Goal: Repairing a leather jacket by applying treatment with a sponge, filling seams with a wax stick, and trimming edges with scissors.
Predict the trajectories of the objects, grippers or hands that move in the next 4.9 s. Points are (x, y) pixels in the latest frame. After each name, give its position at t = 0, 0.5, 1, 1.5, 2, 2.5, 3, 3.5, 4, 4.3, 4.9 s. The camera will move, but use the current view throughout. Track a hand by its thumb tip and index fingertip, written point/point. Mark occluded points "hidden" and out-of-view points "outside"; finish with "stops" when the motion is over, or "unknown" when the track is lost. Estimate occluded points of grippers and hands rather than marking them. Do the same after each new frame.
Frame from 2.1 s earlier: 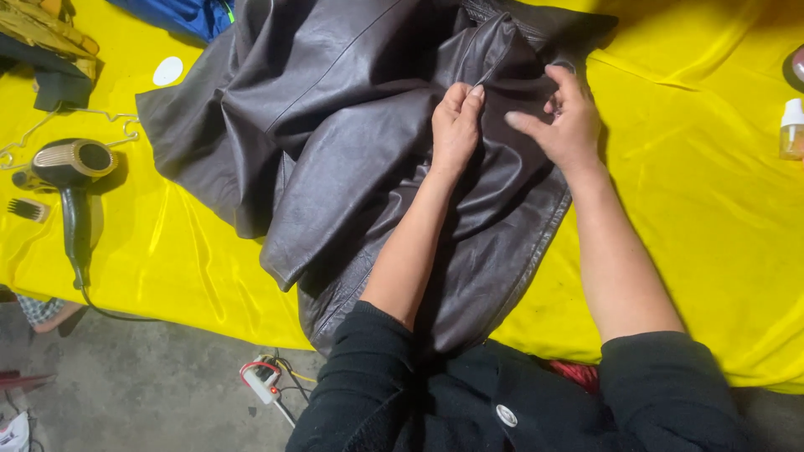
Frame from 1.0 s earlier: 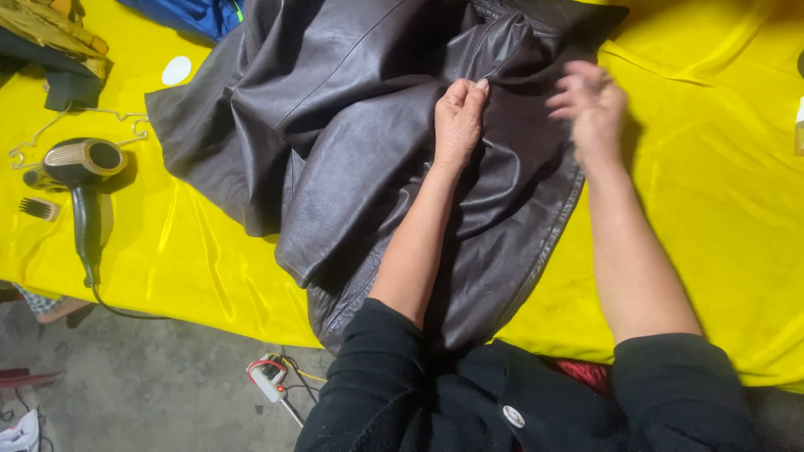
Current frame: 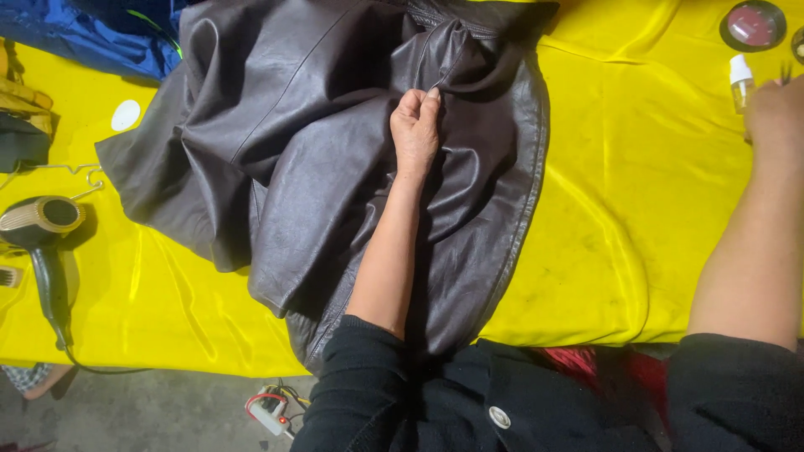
dark brown leather jacket: (358, 144) (359, 142) (360, 143) (363, 144) (364, 144) (364, 145) (363, 144) (364, 143) (367, 143) (366, 141) (374, 150)
pink digital timer: (783, 101) (774, 94) (767, 78) (756, 72) (743, 59) (739, 55) (738, 54) (738, 56) stops
small pink-handled snip scissors: (784, 80) (778, 90) (774, 84) (767, 77) hidden hidden hidden hidden (557, 107) (551, 97) (560, 112)
left hand: (434, 91)/(429, 116) (436, 91)/(429, 116) (438, 92)/(431, 117) (442, 93)/(432, 119) (444, 93)/(434, 119) (443, 93)/(434, 119) (442, 91)/(434, 119) (437, 89)/(436, 112) (444, 92)/(442, 113) (442, 87)/(428, 102) (456, 258)/(459, 196)
right hand: (752, 124)/(764, 109) (764, 113)/(780, 77) (733, 98)/(786, 64) (720, 99)/(774, 51) (707, 89)/(767, 43) (709, 84)/(768, 35) (710, 81)/(760, 35) (717, 67)/(760, 34) (528, 96)/(517, 82) (533, 96)/(528, 81) (542, 87)/(539, 72)

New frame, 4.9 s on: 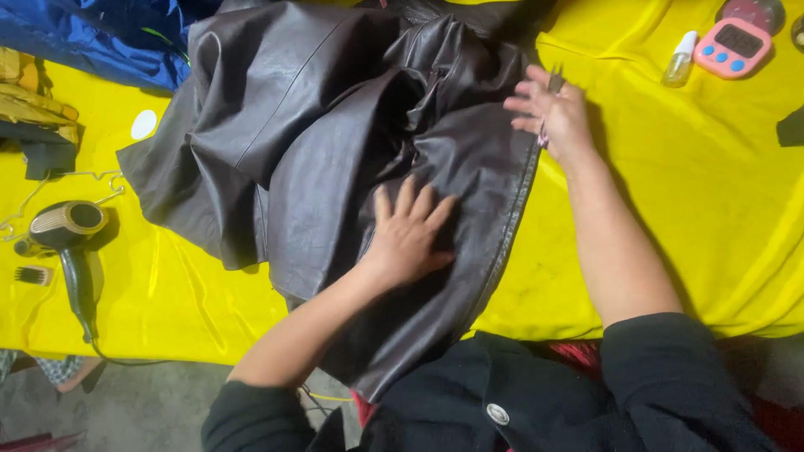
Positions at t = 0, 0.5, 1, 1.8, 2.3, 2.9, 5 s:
dark brown leather jacket: (367, 148) (362, 154) (352, 162) (358, 166) (356, 164) (354, 171) (336, 182)
small pink-handled snip scissors: (550, 107) (437, 207) (476, 233) (540, 136) hidden hidden hidden
left hand: (449, 251)/(449, 191) (411, 327)/(388, 272) (331, 328)/(297, 311) (318, 315)/(301, 294) (348, 309)/(316, 281) (317, 288)/(326, 273) (250, 304)/(236, 296)
right hand: (531, 82)/(529, 68) (423, 209)/(408, 207) (472, 231)/(456, 232) (537, 148)/(531, 120) (497, 174)/(486, 163) (505, 327)/(487, 294) unknown

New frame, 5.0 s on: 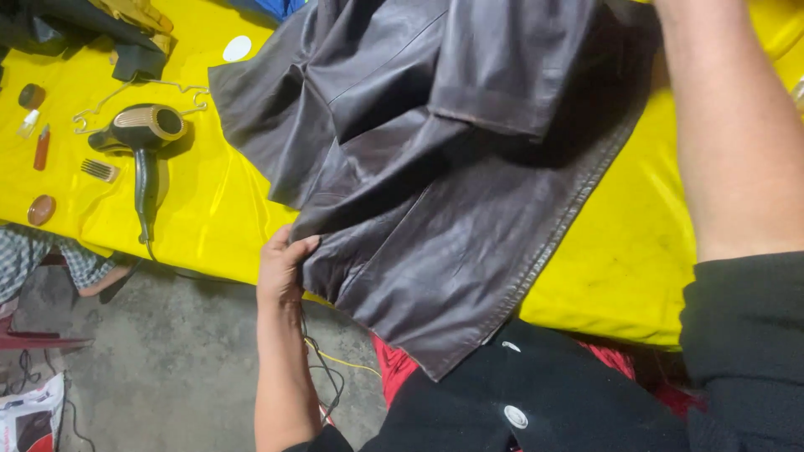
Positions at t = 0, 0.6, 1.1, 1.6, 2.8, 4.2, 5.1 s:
small pink-handled snip scissors: hidden hidden hidden hidden (496, 149) (511, 159) (544, 130)
left hand: (318, 237)/(307, 226) (348, 240)/(319, 211) (333, 220)/(337, 212) (313, 209)/(300, 199) (478, 150)/(491, 168) (491, 173)/(494, 173) (484, 168)/(497, 167)

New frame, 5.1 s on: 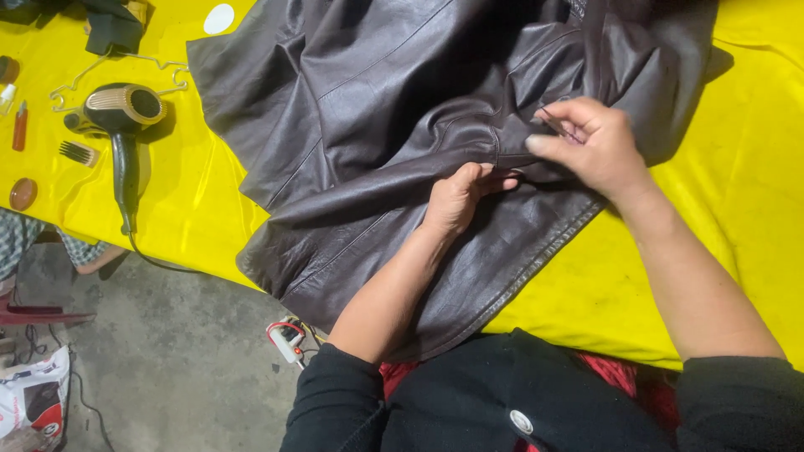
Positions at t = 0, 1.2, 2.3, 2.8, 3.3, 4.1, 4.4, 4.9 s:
dark brown leather jacket: (427, 126) (434, 124) (423, 119) (425, 110) (388, 95) (393, 104) (396, 114) (402, 112)
small pink-handled snip scissors: (560, 128) (670, 85) hidden hidden hidden (562, 111) (517, 131) (709, 171)
left hand: (489, 167)/(504, 166) (476, 141)/(492, 149) (438, 130)/(439, 164) (449, 123)/(453, 134) (400, 103)/(396, 118) (410, 119)/(406, 132) (424, 161)/(395, 177) (481, 152)/(467, 98)
right hand: (532, 141)/(538, 112) (624, 77)/(632, 72) (733, 28)/(732, 19) (674, 34)/(719, 34) unknown

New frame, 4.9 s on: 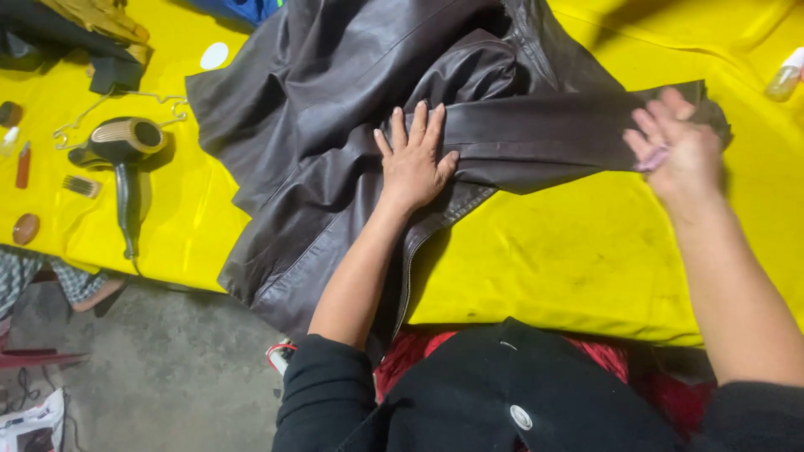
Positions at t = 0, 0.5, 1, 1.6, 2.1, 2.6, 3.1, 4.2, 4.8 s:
dark brown leather jacket: (383, 123) (388, 129) (380, 128) (379, 129) (393, 130) stops
small pink-handled snip scissors: (660, 156) (576, 166) (627, 142) (677, 132) (688, 128) (575, 142) (545, 120) (540, 129) (525, 144)
left hand: (457, 153)/(440, 107) (502, 189)/(508, 145) (463, 191)/(466, 148) (471, 158)/(459, 113) (491, 130)/(483, 121) (494, 125)/(490, 137) (504, 130)/(501, 136) (485, 133)/(495, 129) (488, 129)/(493, 132)
right hand: (647, 113)/(661, 90) (568, 126)/(558, 108) (630, 93)/(639, 72) (676, 97)/(672, 86) (684, 92)/(667, 89) (551, 109)/(534, 109) (538, 130)/(538, 104) (527, 132)/(522, 119) (501, 161)/(496, 144)

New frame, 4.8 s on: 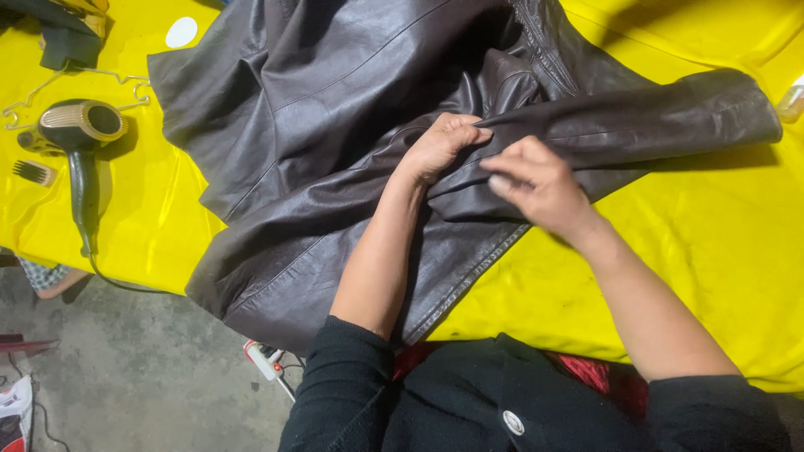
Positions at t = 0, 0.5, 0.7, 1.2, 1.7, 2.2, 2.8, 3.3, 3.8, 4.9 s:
small pink-handled snip scissors: (524, 157) (510, 170) (511, 166) (499, 161) (546, 174) (592, 132) (496, 189) (501, 188) (509, 157) (539, 139)
right hand: (497, 173)/(492, 154) (492, 178)/(496, 147) (498, 167)/(499, 146) (501, 163)/(498, 149) (521, 150)/(509, 138) (566, 115)/(564, 90) (501, 173)/(490, 170) (503, 176)/(491, 173) (490, 165)/(489, 140) (516, 144)/(509, 124)

